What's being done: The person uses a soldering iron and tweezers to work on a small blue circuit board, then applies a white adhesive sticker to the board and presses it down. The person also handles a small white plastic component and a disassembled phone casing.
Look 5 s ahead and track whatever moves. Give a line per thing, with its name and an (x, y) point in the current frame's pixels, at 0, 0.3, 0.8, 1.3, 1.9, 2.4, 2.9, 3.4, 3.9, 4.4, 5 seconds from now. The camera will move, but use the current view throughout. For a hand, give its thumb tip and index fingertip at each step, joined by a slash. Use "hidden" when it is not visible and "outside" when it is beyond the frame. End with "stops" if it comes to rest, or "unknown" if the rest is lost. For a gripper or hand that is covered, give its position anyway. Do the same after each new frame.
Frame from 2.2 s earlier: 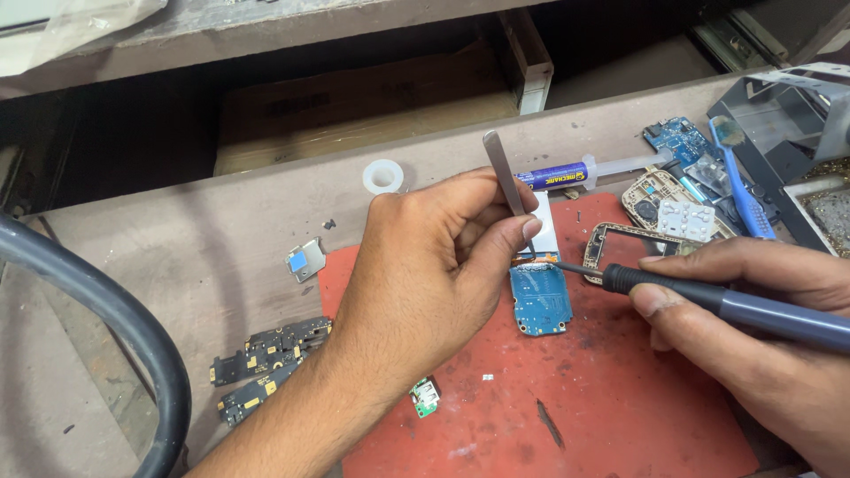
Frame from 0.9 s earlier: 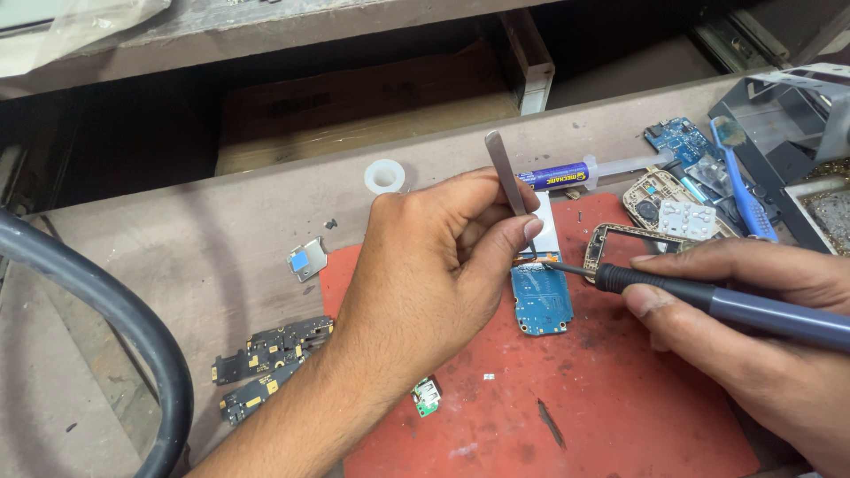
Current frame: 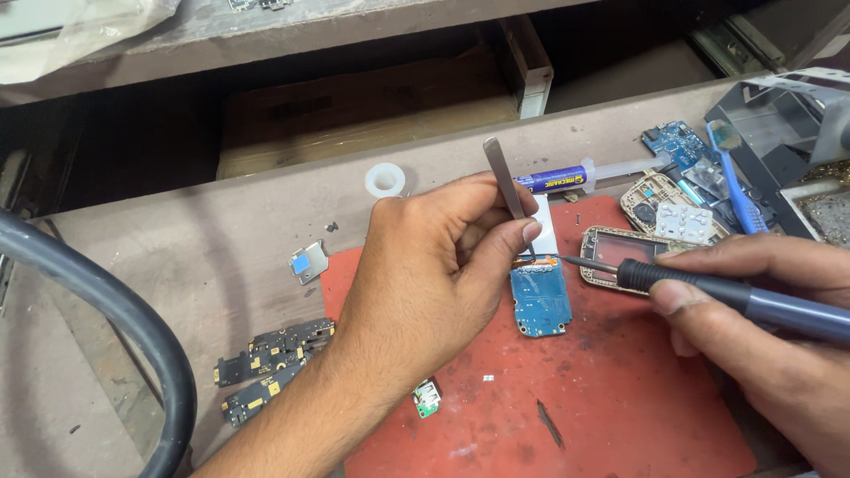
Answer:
soldering iron with blue handle: (746, 300) (767, 293) (795, 259) (787, 241) (793, 229) outside outside outside outside outside outside
metal tweezers: (510, 197) (510, 191) (498, 174) (547, 162) hidden hidden (511, 229) stops
blue phone circuit board with LCD screen: (539, 281) (539, 278) (539, 278) (539, 278) (539, 278) (569, 324) (831, 99) outside (817, 100) (815, 131) (647, 168)
left hand: (525, 226)/(529, 214) (526, 223)/(529, 216) (518, 202)/(520, 182) (519, 200)/(549, 155) (487, 235)/(460, 206) (572, 239)/(527, 177) (823, 134)/(764, 60) outside/(838, 15) (815, 143)/(798, 1) (834, 134)/(798, 59) (604, 182)/(613, 90)
right hand: (668, 299)/(669, 274) (691, 292)/(680, 251) (729, 245)/(730, 229) (734, 252)/(727, 220) (739, 243)/(732, 205) outside outside outside outside (820, 243)/(802, 189) (656, 223)/(642, 226)

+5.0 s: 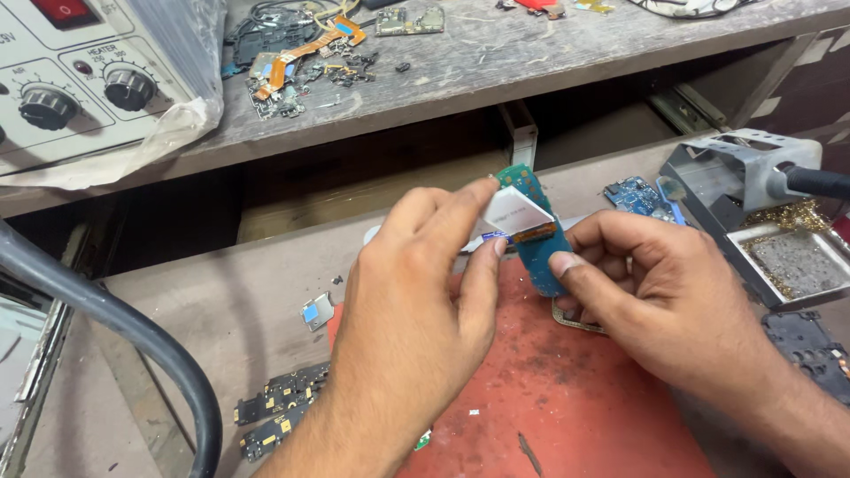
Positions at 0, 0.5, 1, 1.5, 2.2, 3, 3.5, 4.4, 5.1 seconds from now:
blue phone circuit board with LCD screen: (534, 232) (524, 262) (515, 310) (529, 281) (541, 266) (538, 264) (541, 263) (538, 265) (514, 260)
left hand: (492, 248)/(489, 185) (548, 345)/(530, 222) (478, 295)/(502, 278) (491, 283)/(496, 250) (521, 265)/(518, 247) (508, 271)/(508, 257) (518, 278)/(518, 259) (513, 287)/(521, 251) (471, 234)/(492, 232)
right hand: (565, 269)/(560, 271) (567, 272)/(550, 267) (574, 251)/(539, 271) (572, 278)/(560, 258) (582, 278)/(573, 249) (577, 276)/(567, 245) (570, 277)/(553, 243) (577, 268)/(560, 242) (557, 284)/(553, 255)

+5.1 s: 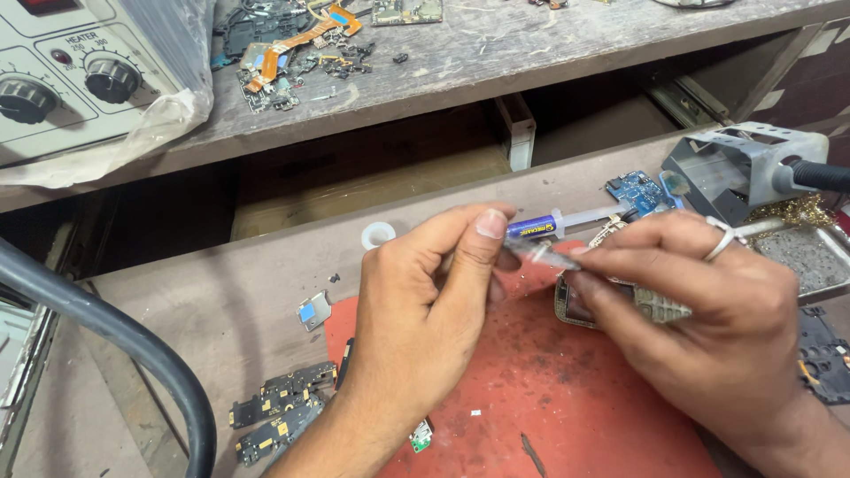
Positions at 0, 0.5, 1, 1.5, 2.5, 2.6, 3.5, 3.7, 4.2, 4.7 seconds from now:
blue phone circuit board with LCD screen: (542, 252) (552, 248) (548, 247) (537, 254) (518, 236) (522, 242) (607, 312) (606, 332) (598, 330) (598, 327)
white keypad dome sticker: hidden (643, 266) (643, 266) (643, 266) (643, 266) (643, 266) (643, 266) (644, 265) (647, 269) (646, 235)
left hand: (499, 224)/(519, 222) (488, 240)/(503, 217) (482, 240)/(486, 208) (511, 271)/(499, 198) (495, 271)/(483, 210) (503, 276)/(491, 215) (572, 345)/(567, 274) (571, 366)/(574, 298) (568, 366)/(569, 299) (570, 359)/(571, 295)
right hand: (585, 279)/(582, 248) (582, 288)/(603, 204) (577, 290)/(604, 215) (564, 306)/(590, 236) (682, 244)/(660, 240) (680, 240)/(667, 233) (638, 274)/(645, 236) (643, 270)/(652, 236) (643, 255)/(652, 245) (670, 226)/(673, 214)

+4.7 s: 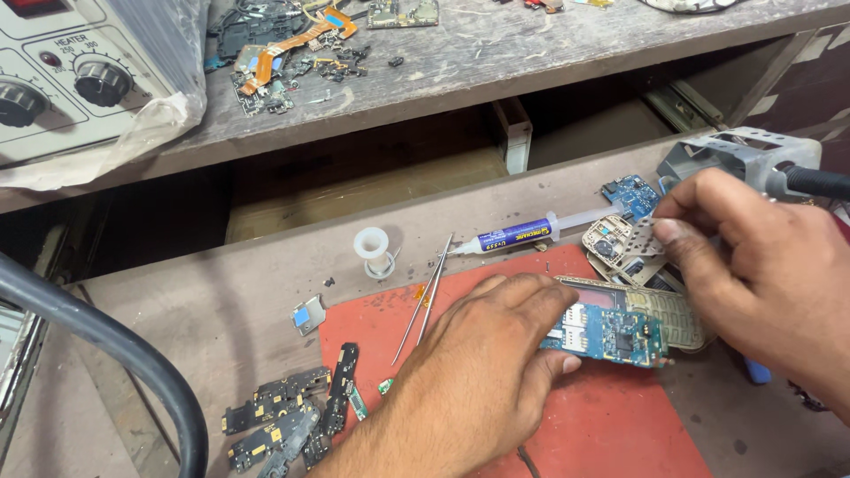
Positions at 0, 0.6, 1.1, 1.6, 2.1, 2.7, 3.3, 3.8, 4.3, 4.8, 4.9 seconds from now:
blue phone circuit board with LCD screen: (596, 333) (509, 250) (499, 259) (501, 262) (499, 266) (498, 271) stops
white keypad dome sticker: (644, 240) (622, 216) (571, 250) (551, 255) (545, 266) (530, 274) stops
left hand: (567, 365)/(568, 300) (489, 262)/(506, 260) (471, 262)/(495, 242) (478, 264)/(490, 243) (483, 258)/(493, 238) (489, 263)/(500, 249) (498, 263)/(498, 255) stops
right hand: (668, 230)/(670, 219) (627, 224)/(606, 193) (594, 243)/(574, 235) (586, 247)/(572, 236) (579, 254)/(560, 240) (572, 266)/(604, 170) (569, 266)/(611, 171) (569, 266)/(612, 169) (569, 268)/(618, 166) stops

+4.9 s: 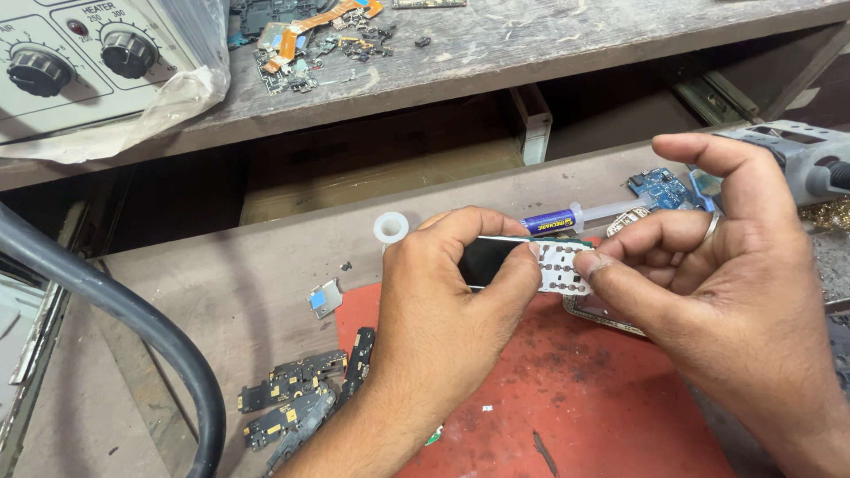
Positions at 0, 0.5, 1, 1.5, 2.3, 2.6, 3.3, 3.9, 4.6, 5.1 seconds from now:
left hand: (525, 252)/(524, 248) (524, 254)/(526, 250) (531, 250)/(529, 246) (527, 251)/(530, 240) (534, 254)/(530, 249) (532, 253)/(527, 249) (533, 254)/(525, 242) (535, 252)/(528, 241) (538, 252)/(530, 234) (549, 262)/(530, 242)
right hand: (598, 262)/(658, 153) (601, 263)/(661, 147) (605, 255)/(657, 150) (604, 261)/(656, 152) (601, 261)/(658, 149) (602, 263)/(659, 152) (599, 267)/(663, 154) (598, 264)/(677, 164) (604, 267)/(585, 216) (600, 270)/(582, 231)

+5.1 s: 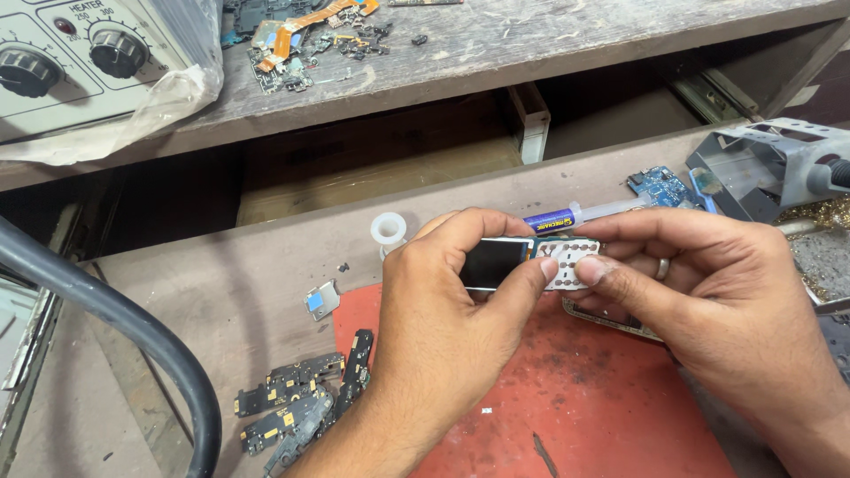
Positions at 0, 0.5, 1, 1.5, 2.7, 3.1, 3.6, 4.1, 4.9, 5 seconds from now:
white keypad dome sticker: (566, 263) (566, 267) (568, 271) (559, 266) (560, 265) (565, 287) (613, 263) (582, 264) (588, 251) (586, 256)
left hand: (546, 262)/(527, 242) (546, 261)/(533, 249) (541, 253)/(528, 253) (527, 246)/(520, 254) (519, 279)/(520, 237) (532, 279)/(533, 240) (518, 269)/(514, 230) (552, 267)/(557, 247) (528, 247)/(544, 226) (522, 252)/(536, 215)
right hand: (597, 269)/(578, 230) (599, 272)/(584, 235) (590, 276)/(571, 246) (590, 303)/(582, 191) (574, 286)/(560, 231) (573, 272)/(576, 252) (628, 237)/(642, 227) (598, 271)/(635, 147) (629, 247)/(612, 227) (625, 253)/(621, 197)

